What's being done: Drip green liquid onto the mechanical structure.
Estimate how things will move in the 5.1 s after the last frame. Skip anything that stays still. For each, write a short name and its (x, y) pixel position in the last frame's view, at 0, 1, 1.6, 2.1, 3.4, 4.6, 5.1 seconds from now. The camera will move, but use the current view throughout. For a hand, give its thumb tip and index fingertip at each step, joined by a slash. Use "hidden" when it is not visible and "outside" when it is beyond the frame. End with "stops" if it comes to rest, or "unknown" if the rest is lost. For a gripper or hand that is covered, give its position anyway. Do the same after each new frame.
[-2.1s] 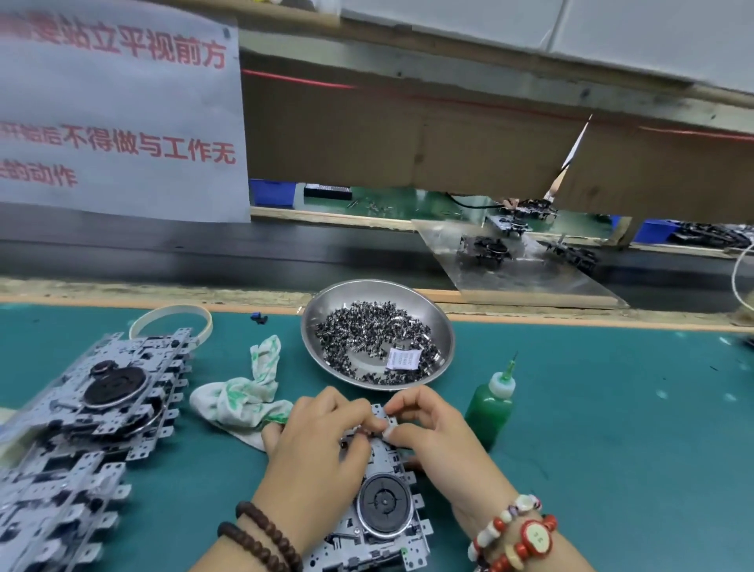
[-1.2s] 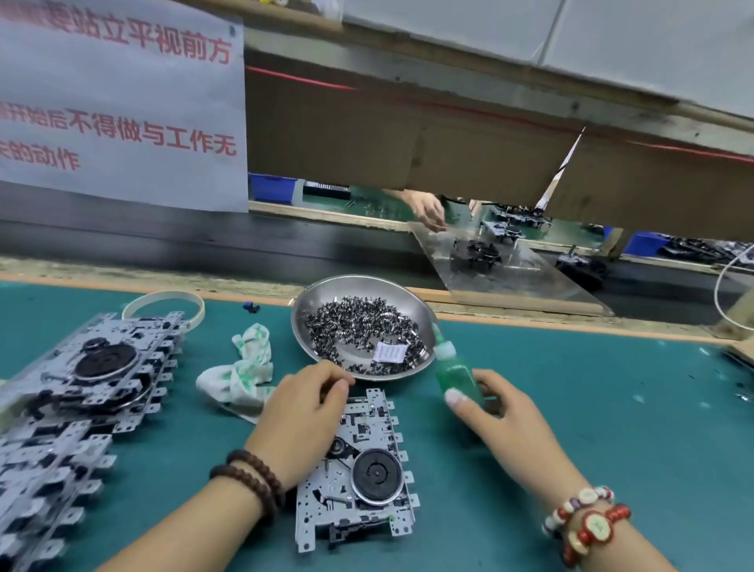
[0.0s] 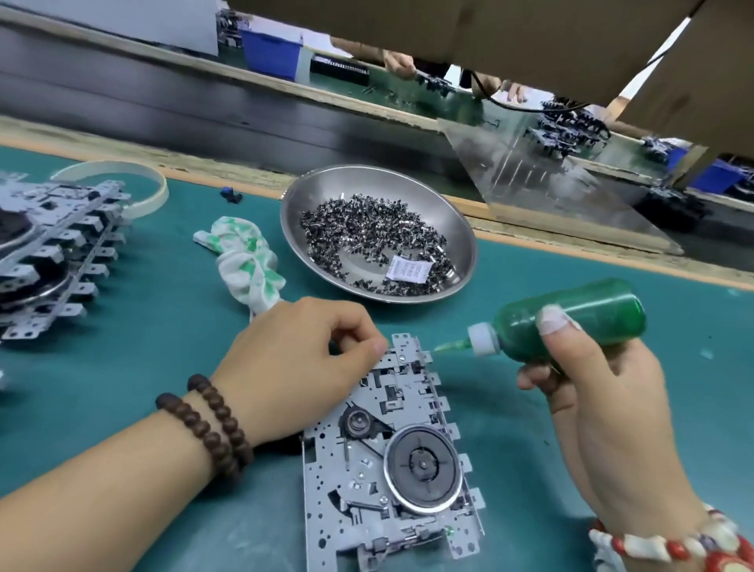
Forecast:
green squeeze bottle with needle tip: (560, 322) (554, 330) (553, 333) (552, 334) (554, 333) hidden (464, 376)
right hand: (553, 331)/(523, 317) (540, 333)/(523, 327) (542, 325)/(517, 318) (545, 324)/(517, 324) (538, 326)/(520, 329) unknown

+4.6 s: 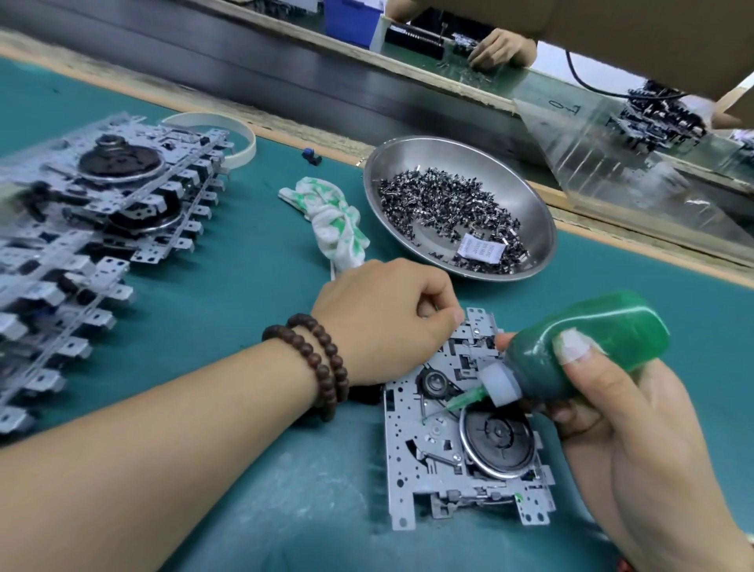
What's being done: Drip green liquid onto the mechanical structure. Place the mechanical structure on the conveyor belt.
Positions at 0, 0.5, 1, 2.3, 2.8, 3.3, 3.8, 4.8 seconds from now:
grey metal cassette mechanism with black flywheel: hidden (462, 421) (463, 419) (449, 417) (496, 339) outside (645, 174) (593, 135)
green squeeze bottle with needle tip: hidden (575, 348) (572, 348) (639, 348) (654, 347) stops

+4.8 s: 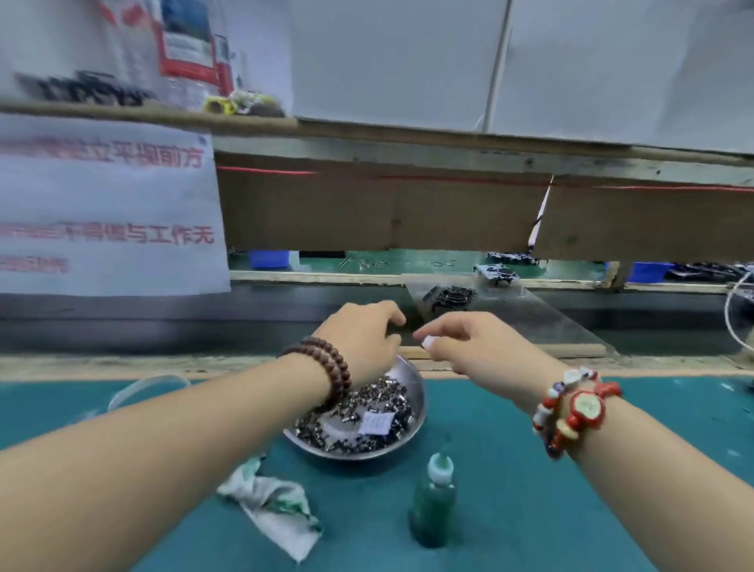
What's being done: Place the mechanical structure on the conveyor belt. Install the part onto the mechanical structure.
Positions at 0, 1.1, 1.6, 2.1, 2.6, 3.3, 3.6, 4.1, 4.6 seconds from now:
grey metal cassette mechanism with black flywheel: hidden (127, 445) (293, 472) (299, 519) (299, 512) (337, 525) (365, 551) (255, 536) outside
small black and metal part: hidden hidden hidden hidden (329, 412) (349, 388) (337, 455) (291, 492) (342, 472)
left hand: (395, 325)/(406, 316) (151, 455)/(134, 387) (286, 475)/(285, 427) (321, 548)/(300, 447) (329, 540)/(295, 447) (389, 534)/(340, 433) (401, 552)/(355, 468) (301, 543)/(250, 453) (286, 496)/(281, 442)
right hand: (422, 339)/(407, 338) (309, 427)/(295, 422) (321, 422)/(308, 420) (322, 412)/(317, 416) (330, 409)/(324, 415) (349, 391)/(344, 395) (332, 450)/(325, 462) (291, 488)/(283, 507) (341, 472)/(335, 485)

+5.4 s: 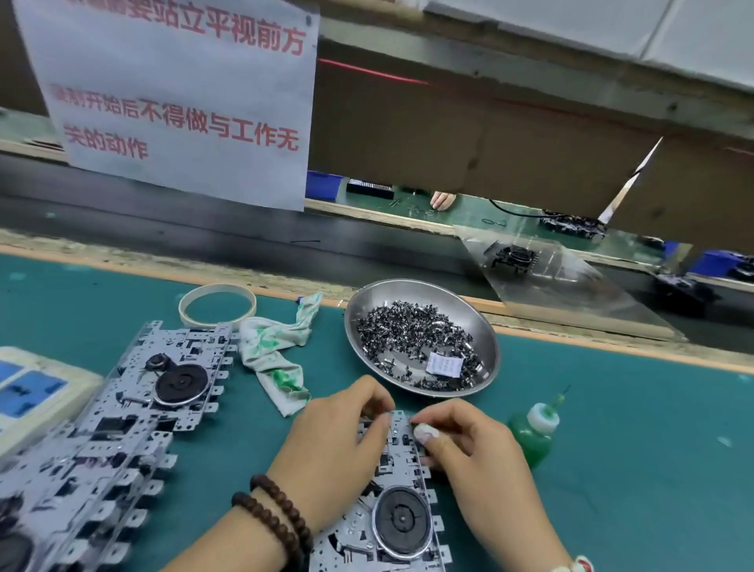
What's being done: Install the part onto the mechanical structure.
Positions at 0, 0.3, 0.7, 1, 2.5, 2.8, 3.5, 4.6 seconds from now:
grey metal cassette mechanism with black flywheel: (386, 507) (387, 512) (387, 515) (388, 516) (390, 520) stops
small black and metal part: (413, 425) (404, 433) (403, 438) (404, 439) (407, 438) (407, 433) (408, 441) hidden
left hand: (394, 404)/(397, 410) (397, 407)/(400, 412) (402, 408)/(403, 414) (398, 407)/(398, 418) (399, 411)/(400, 418) (405, 416)/(404, 424) (405, 426)/(402, 438) (417, 425)/(424, 430)
right hand: (413, 432)/(407, 434) (402, 438)/(399, 445) (401, 441)/(403, 453) (402, 439)/(406, 451) (406, 436)/(413, 451) (403, 435)/(410, 448) (404, 441)/(404, 441) (435, 438)/(429, 423)

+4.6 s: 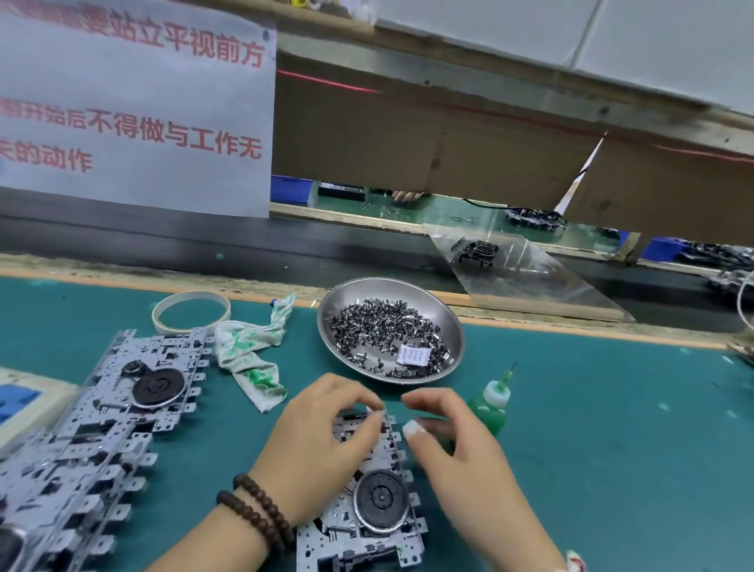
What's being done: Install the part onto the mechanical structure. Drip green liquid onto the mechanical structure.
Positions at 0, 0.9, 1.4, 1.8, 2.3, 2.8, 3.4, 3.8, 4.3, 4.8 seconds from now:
green squeeze bottle with needle tip: (488, 410) (481, 375) (497, 379) (489, 380) stops
grey metal cassette mechanism with black flywheel: (365, 495) (392, 468) (388, 482) (389, 486) (394, 483) stops
left hand: (384, 409)/(391, 413) (373, 396)/(379, 410) (375, 407)/(382, 421) stops
right hand: (402, 420)/(395, 405) (495, 362)/(466, 351) (511, 357)/(481, 356) (487, 371)/(481, 379) (477, 375)/(476, 382) (475, 379)/(470, 381) stops

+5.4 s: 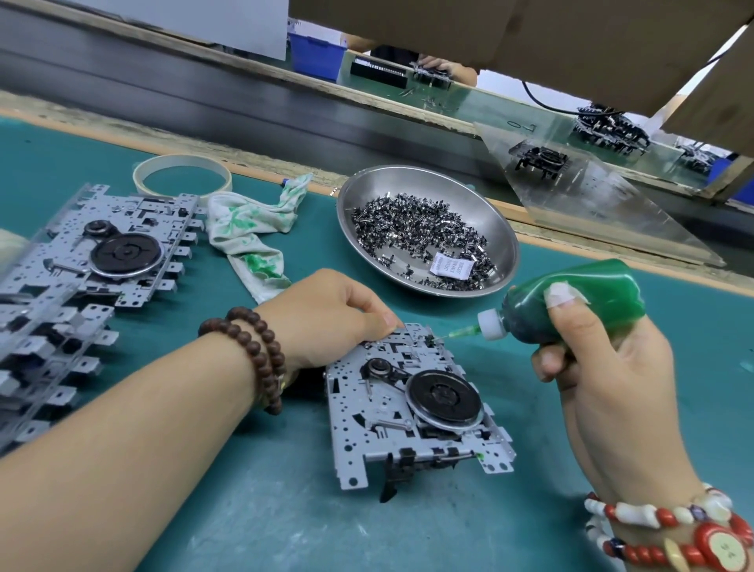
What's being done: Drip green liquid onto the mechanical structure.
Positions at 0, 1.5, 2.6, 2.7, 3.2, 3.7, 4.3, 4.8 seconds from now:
green squeeze bottle with needle tip: (565, 303) (563, 312) (516, 326) (516, 326) (508, 335) (510, 335) (510, 335) (560, 317)
grey metal cassette mechanism with black flywheel: (415, 402) (427, 415) (429, 414) (430, 415) (429, 416) (429, 415) (428, 415) (419, 409)
left hand: (399, 321)/(405, 337) (419, 307)/(424, 326) (416, 299)/(428, 317) (414, 298)/(427, 316) (414, 299)/(425, 315) (415, 298)/(426, 314) (414, 299)/(426, 315) (407, 296)/(425, 310)
right hand: (553, 289)/(540, 298) (575, 287)/(537, 300) (519, 313)/(481, 321) (500, 310)/(479, 323) (500, 317)/(480, 326) (499, 318)/(477, 329) (496, 320)/(478, 329) (577, 292)/(538, 295)

